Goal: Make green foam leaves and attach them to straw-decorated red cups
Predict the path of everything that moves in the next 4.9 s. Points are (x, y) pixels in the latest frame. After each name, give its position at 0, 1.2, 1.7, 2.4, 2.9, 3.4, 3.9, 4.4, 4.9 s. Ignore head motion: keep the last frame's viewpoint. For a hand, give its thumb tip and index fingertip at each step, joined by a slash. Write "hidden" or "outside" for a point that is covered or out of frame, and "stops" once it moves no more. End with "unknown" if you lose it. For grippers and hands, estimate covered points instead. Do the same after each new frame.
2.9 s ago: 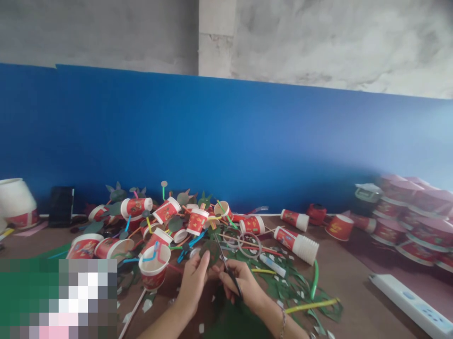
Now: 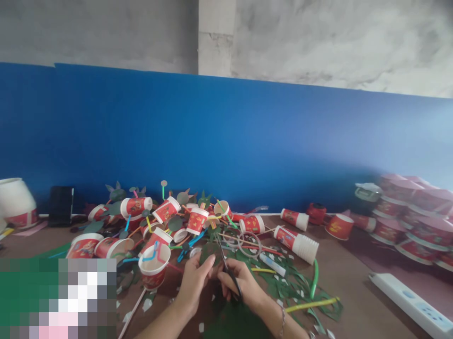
left hand: (216, 255)/(209, 268) (214, 253)/(208, 266) (216, 254)/(211, 271) (215, 254)/(208, 267) (217, 254)/(210, 264) (219, 256)/(218, 257) (217, 254)/(215, 265) (217, 254)/(216, 265) (218, 255)/(213, 271)

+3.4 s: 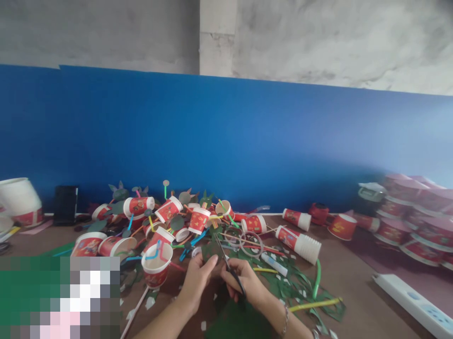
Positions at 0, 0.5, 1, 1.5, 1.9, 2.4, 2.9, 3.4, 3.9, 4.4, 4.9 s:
left hand: (221, 256)/(220, 256) (219, 254)/(217, 264) (219, 253)/(218, 264) (220, 255)/(215, 270) (218, 254)/(212, 266) (220, 256)/(212, 268) (220, 254)/(217, 263) (218, 252)/(214, 263) (219, 254)/(215, 268) (218, 253)/(211, 267) (219, 253)/(211, 267)

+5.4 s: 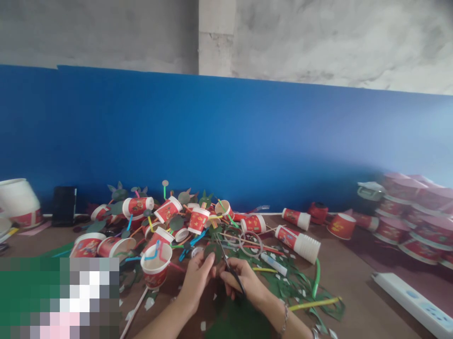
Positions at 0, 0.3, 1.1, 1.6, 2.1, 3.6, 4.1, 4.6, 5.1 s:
black-handled scissors: (228, 266) (228, 266) (228, 265) (230, 265) (232, 266) (236, 267) (247, 247) (247, 246) (227, 267)
small green foam leaf: (213, 251) (214, 251) (213, 252) (213, 254) (214, 255) (206, 262) hidden hidden hidden
angular green foam piece: hidden hidden hidden hidden hidden (224, 269) (224, 258) (220, 254) (209, 243)
left hand: (217, 252)/(213, 268) (217, 252)/(213, 268) (217, 254)/(213, 264) (220, 255)/(220, 263) (221, 257)/(217, 265) (210, 262)/(209, 250) (213, 276)/(222, 275) (219, 263)/(220, 262) (206, 252)/(208, 260)
right hand: (218, 274)/(220, 277) (218, 272)/(222, 277) (218, 272)/(224, 278) (221, 274)/(226, 278) (224, 276)/(230, 279) (237, 294)/(230, 275) (238, 258)/(238, 245) (232, 253)/(238, 244) (221, 282)/(221, 276)

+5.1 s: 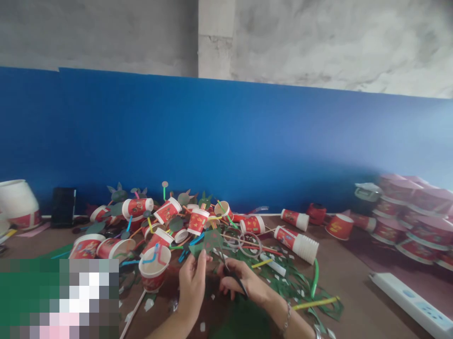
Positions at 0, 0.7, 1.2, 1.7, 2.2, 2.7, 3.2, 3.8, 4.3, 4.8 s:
black-handled scissors: (226, 267) (228, 266) (228, 266) (229, 266) (232, 264) (234, 258) (225, 266) stops
angular green foam piece: (208, 244) (212, 248) (212, 249) (210, 249) (209, 248) (216, 254) (209, 250) stops
left hand: (205, 253)/(208, 261) (209, 254)/(213, 263) (212, 253)/(210, 270) (211, 253)/(209, 271) (209, 252)/(210, 268) (223, 262)/(226, 258) (216, 258)/(221, 260) (219, 258)/(220, 264) stops
right hand: (220, 283)/(220, 277) (219, 274)/(222, 278) (219, 272)/(222, 278) (219, 277)/(226, 279) (221, 267)/(225, 273) (225, 262)/(228, 267) (212, 284)/(219, 278) (213, 282)/(221, 280) (212, 279)/(219, 279) (213, 278)/(220, 279)

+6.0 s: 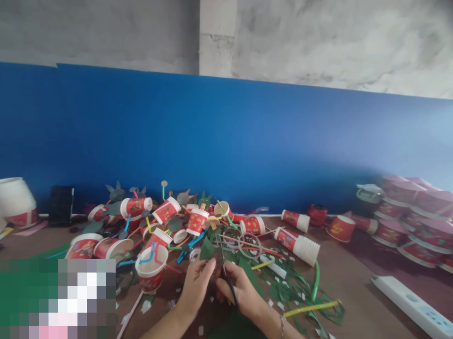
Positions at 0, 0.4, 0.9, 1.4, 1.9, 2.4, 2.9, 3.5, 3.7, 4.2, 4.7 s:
left hand: (215, 258)/(217, 274) (217, 258)/(218, 275) (217, 258)/(218, 273) (216, 258)/(217, 270) (214, 257)/(212, 268) (215, 257)/(213, 273) (212, 255)/(206, 270) (211, 254)/(205, 269) (211, 254)/(206, 268) (212, 254)/(207, 268) (216, 257)/(213, 270)

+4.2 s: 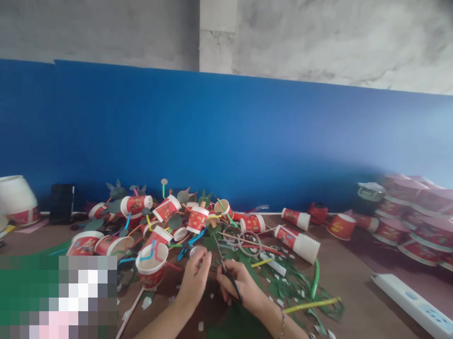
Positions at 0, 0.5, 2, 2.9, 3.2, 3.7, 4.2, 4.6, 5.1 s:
black-handled scissors: (224, 266) (222, 267) (224, 267) (224, 267) (230, 258) (225, 264) stops
angular green foam piece: (209, 243) (210, 245) (212, 246) (211, 246) (215, 256) (213, 253) stops
left hand: (212, 252)/(207, 266) (216, 254)/(213, 268) (210, 251)/(212, 260) (209, 250)/(208, 262) (215, 256)/(216, 263) (213, 253)/(212, 263) (215, 254)/(214, 266) stops
right hand: (213, 278)/(219, 281) (211, 279)/(218, 280) (213, 279)/(218, 281) (213, 274)/(219, 280) (221, 261)/(222, 263) (212, 274)/(217, 274) (210, 276)/(214, 276) (210, 276)/(214, 276) (212, 272)/(219, 277)

